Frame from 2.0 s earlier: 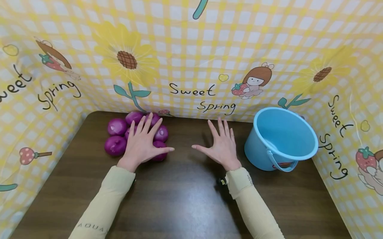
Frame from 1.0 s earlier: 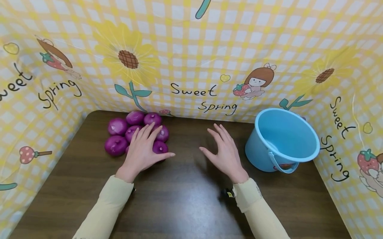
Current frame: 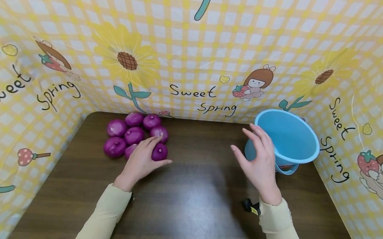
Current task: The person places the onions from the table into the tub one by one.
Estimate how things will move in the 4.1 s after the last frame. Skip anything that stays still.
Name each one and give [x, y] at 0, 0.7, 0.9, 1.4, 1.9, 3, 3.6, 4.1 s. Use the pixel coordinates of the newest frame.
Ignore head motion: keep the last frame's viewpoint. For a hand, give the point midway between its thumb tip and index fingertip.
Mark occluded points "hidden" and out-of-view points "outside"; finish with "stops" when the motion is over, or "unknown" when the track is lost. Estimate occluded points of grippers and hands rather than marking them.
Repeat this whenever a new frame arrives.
light blue plastic bucket: [284, 141] [284, 141] [282, 140] [282, 140] [271, 137] [225, 139] [201, 153] [201, 152]
purple onion: [159, 152] [158, 153] [158, 153] [158, 153] [160, 150] [160, 141] [152, 134] [152, 133]
left hand: [161, 148] [157, 152] [156, 152] [155, 152] [157, 149] [156, 142] [147, 134] [147, 133]
right hand: [231, 139] [257, 141] [256, 142] [257, 143] [250, 145] [217, 165] [201, 186] [215, 169]

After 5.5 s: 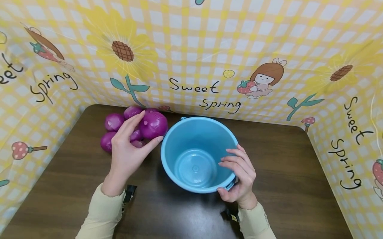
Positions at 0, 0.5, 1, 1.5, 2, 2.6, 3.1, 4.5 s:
purple onion: [153, 125] [159, 123] [168, 127] [176, 127] [183, 129] [190, 136] [192, 142] [189, 174]
left hand: [148, 126] [152, 125] [163, 128] [171, 128] [179, 130] [186, 137] [189, 139] [162, 129]

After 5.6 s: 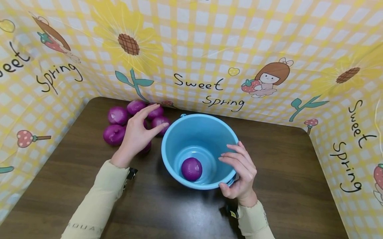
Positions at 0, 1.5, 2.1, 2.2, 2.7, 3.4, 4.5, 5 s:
left hand: [158, 115] [158, 125] [159, 125] [159, 125] [159, 125] [158, 123] [155, 122] [154, 121]

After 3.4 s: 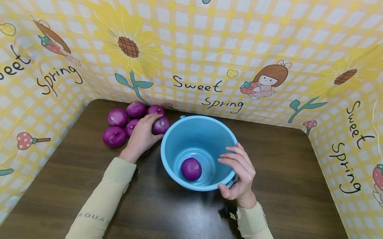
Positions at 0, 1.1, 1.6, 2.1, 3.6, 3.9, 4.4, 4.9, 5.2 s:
purple onion with pale top: [160, 126] [158, 124] [157, 122] [157, 121] [159, 116] [161, 115] [167, 116] [172, 117] [174, 118]
left hand: [157, 125] [154, 124] [154, 122] [153, 121] [155, 117] [157, 116] [163, 118] [167, 121] [169, 122]

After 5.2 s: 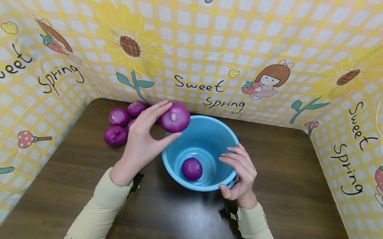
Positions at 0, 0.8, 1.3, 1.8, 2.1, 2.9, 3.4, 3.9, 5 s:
purple onion with pale top: [175, 118] [180, 122] [185, 126] [190, 131] [191, 132] [191, 134] [206, 164] stops
left hand: [171, 122] [175, 126] [180, 130] [185, 134] [186, 135] [186, 135] [187, 134] [185, 133] [169, 126]

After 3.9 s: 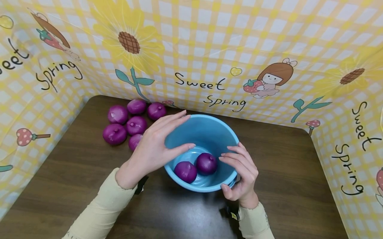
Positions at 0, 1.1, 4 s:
left hand: [185, 132] [169, 125] [143, 135]

